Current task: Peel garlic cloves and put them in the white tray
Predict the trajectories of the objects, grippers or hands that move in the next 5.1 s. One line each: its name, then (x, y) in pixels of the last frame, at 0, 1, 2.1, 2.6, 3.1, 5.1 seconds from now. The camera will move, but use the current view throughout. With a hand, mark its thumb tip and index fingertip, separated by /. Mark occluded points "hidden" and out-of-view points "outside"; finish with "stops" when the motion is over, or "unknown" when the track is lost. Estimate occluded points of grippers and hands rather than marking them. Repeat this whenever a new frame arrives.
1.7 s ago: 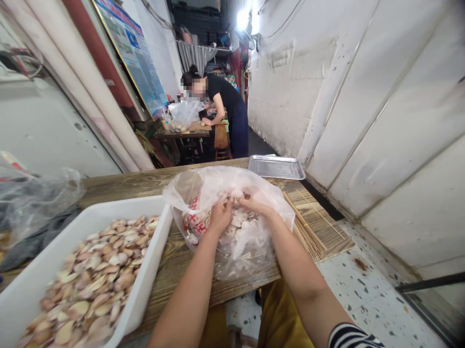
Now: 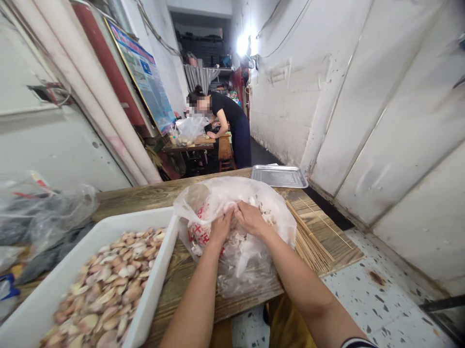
right hand: (234, 209)/(234, 209) (236, 209)/(235, 213) (234, 213)/(236, 213) (233, 216)/(235, 214) (232, 208)/(229, 210) (246, 198)/(243, 198)

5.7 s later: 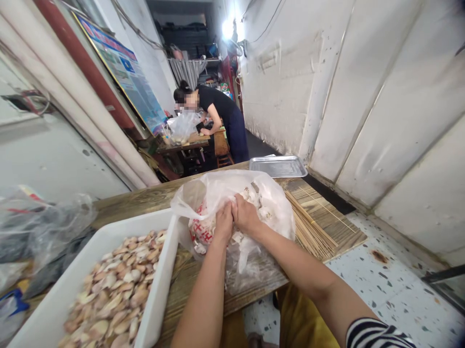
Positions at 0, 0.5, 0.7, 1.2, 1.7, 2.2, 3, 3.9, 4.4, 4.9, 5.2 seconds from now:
left hand: (228, 200)/(237, 205) (231, 201)/(236, 208) (225, 203)/(233, 199) (228, 203)/(230, 199) (238, 207)/(236, 206) (235, 201)/(241, 204) (231, 208)/(234, 203) (228, 203)/(233, 205) unknown
right hand: (231, 204)/(232, 196) (236, 199)/(233, 199) (236, 198)/(234, 201) (239, 194)/(241, 194) (235, 201)/(238, 203) (237, 198)/(238, 201) (244, 192)/(242, 200) (243, 202)/(235, 204) (236, 200)/(236, 204) (234, 203)/(232, 202) (238, 197)/(239, 206)

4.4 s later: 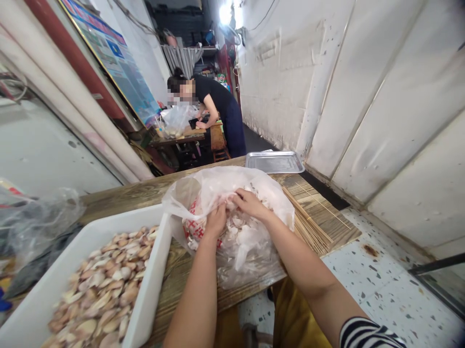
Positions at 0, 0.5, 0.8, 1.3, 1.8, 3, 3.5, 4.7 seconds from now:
right hand: (231, 196)/(232, 200) (229, 200)/(227, 198) (233, 193)/(235, 202) (239, 187)/(236, 193) (234, 193)/(239, 203) (236, 201)/(236, 203) (234, 204)/(234, 203) (244, 192)/(243, 197)

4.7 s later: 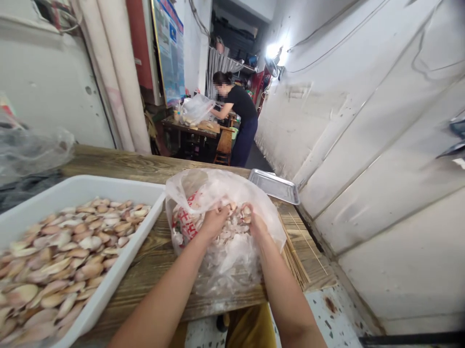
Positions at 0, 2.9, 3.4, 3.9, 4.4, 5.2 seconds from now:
handful of garlic cloves: (230, 208) (218, 209) (229, 209) (232, 210) (231, 210) (227, 212)
left hand: (233, 206)/(233, 203) (223, 205)/(225, 205) (234, 209)/(232, 207) (236, 209)/(234, 210) (235, 206)/(232, 212) (229, 205)/(230, 209)
right hand: (245, 203)/(241, 208) (239, 207)/(240, 204) (235, 210)/(234, 210) (237, 208)/(237, 209) (238, 208)/(236, 208) (234, 212)/(230, 207)

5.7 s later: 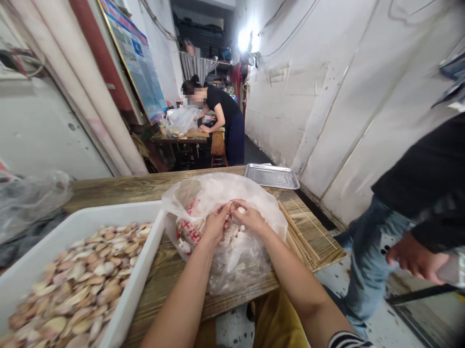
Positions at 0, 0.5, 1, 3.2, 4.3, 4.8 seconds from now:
right hand: (232, 210)/(229, 202) (231, 210)/(229, 205) (240, 206)/(238, 206) unknown

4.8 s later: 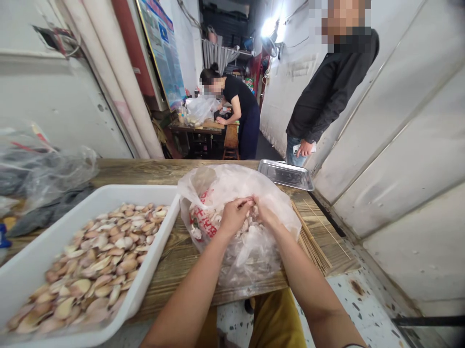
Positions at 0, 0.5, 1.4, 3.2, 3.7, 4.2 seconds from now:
handful of garlic cloves: (244, 206) (213, 228) hidden hidden hidden hidden
garlic bulb: hidden hidden (247, 199) (240, 203) (244, 207) (236, 208)
left hand: (253, 204)/(254, 201) (218, 210)/(220, 211) (249, 198)/(249, 194) (239, 204)/(240, 210) (242, 202)/(240, 211) (236, 200)/(237, 202)

